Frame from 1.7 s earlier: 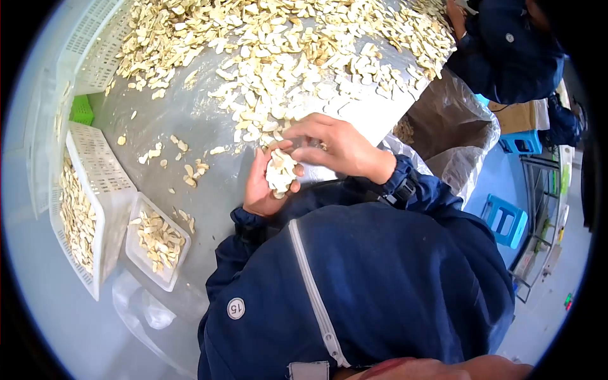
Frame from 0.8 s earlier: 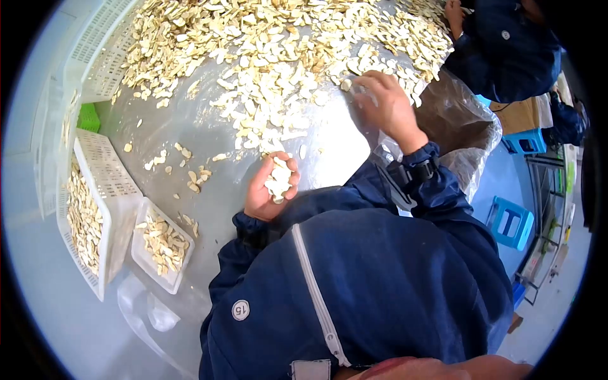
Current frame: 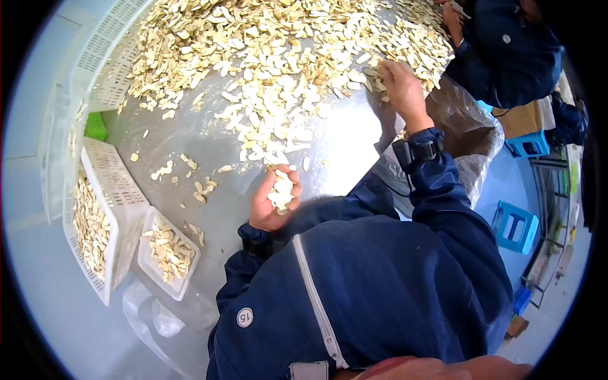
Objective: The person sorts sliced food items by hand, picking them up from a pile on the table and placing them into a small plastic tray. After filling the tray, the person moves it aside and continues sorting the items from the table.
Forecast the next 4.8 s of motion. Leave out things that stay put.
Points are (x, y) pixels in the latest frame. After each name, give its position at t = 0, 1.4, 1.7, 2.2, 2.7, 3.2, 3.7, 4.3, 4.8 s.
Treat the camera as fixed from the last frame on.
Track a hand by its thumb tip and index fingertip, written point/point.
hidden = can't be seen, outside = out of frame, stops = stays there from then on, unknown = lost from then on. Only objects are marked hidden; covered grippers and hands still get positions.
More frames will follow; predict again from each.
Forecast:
left hand: (269, 172)/(286, 168) (271, 170)/(288, 168) (271, 171)/(287, 168) (271, 171)/(287, 168) (273, 170)/(290, 168) (272, 170)/(289, 168) (272, 171)/(288, 169) (273, 171)/(292, 169) (279, 181)/(290, 170)
right hand: (382, 70)/(382, 64) (404, 96)/(408, 82) (403, 90)/(406, 80) (324, 77)/(323, 56) (350, 96)/(343, 87) (336, 127)/(323, 120) (343, 83)/(336, 72) (230, 165)/(225, 156) (338, 131)/(331, 125)

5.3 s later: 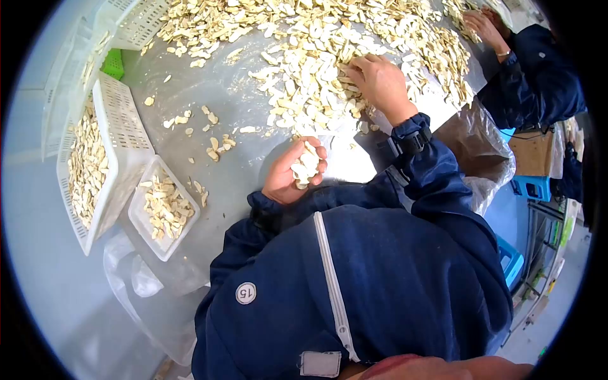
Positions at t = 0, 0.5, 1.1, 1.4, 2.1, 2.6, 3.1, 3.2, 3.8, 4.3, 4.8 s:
handful of pale slices: (305, 165) (306, 164) (306, 167) (306, 168) (304, 168) (300, 171) (301, 167) (300, 167) (273, 196) (284, 177) (286, 167)
left hand: (297, 142)/(316, 143) (297, 141)/(316, 142) (297, 140)/(314, 145) (299, 142)/(312, 149) (298, 142)/(310, 149) (293, 144)/(306, 151) (289, 138)/(312, 141) (288, 140)/(308, 145) (256, 171)/(278, 176) (271, 151)/(292, 155) (277, 142)/(290, 147)
right hand: (354, 72)/(356, 67) (353, 73)/(357, 68) (382, 104)/(379, 98) (350, 107)/(347, 94) (329, 115)/(328, 108) (323, 148)/(323, 144) (343, 129)/(336, 117) (383, 105)/(380, 93) (220, 167)/(205, 149) (379, 139)/(375, 129) (374, 109)/(371, 103)

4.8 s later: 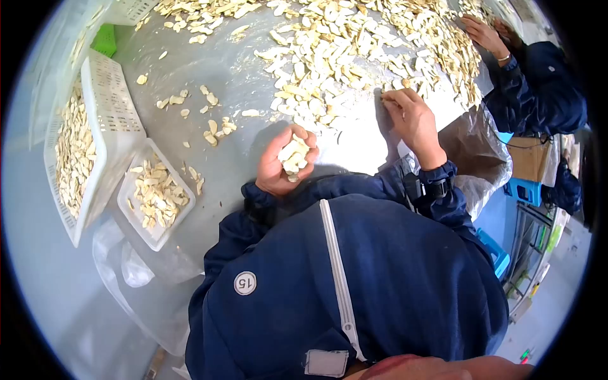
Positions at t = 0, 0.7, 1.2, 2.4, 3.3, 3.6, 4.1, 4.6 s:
right hand: (388, 103)/(385, 96) (287, 113)/(268, 96) (412, 102)/(409, 88) (400, 67)/(392, 53) (369, 99)/(378, 95) (377, 88)/(371, 79) (377, 85)/(371, 71) (344, 120)/(333, 101)

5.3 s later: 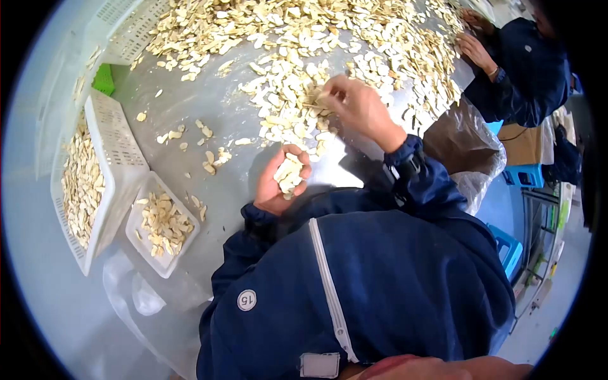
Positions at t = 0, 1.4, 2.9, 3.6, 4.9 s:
right hand: (325, 98)/(328, 93) (407, 94)/(406, 89) (377, 64)/(373, 59) (258, 113)/(249, 105) (359, 93)/(346, 81)

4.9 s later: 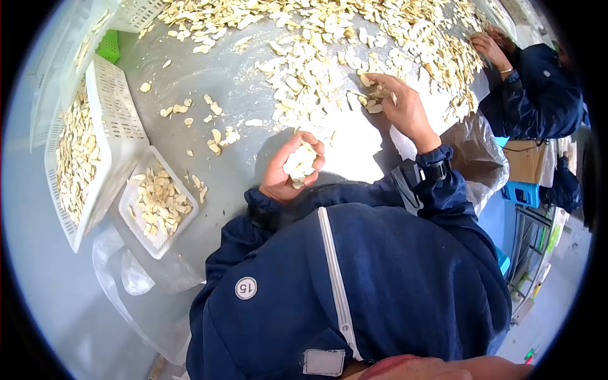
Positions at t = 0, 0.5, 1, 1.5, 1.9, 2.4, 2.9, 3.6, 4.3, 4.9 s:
right hand: (383, 89)/(372, 75) (333, 103)/(337, 100) (323, 107)/(311, 91) (383, 90)/(378, 80) (373, 92)/(372, 83) (375, 95)/(367, 85) (371, 105)/(370, 99) (418, 89)/(411, 71) (440, 110)/(439, 95) (337, 62)/(330, 45)

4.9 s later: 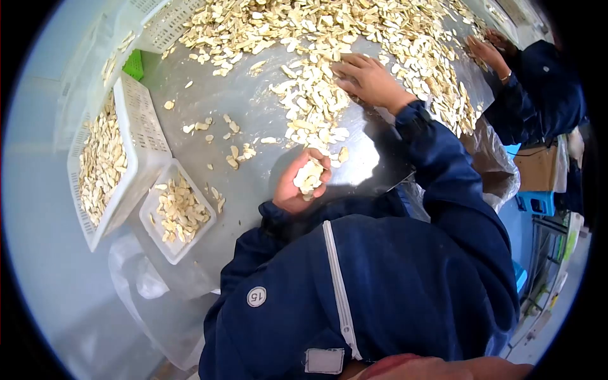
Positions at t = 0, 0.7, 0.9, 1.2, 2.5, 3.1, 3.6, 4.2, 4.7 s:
right hand: (342, 83)/(335, 67) (349, 96)/(338, 85) (374, 113)/(359, 97) (399, 72)/(401, 68) (390, 84)/(386, 77) (391, 81)/(392, 78) (380, 121)/(376, 105) (388, 121)/(387, 109) (402, 126)/(397, 111)

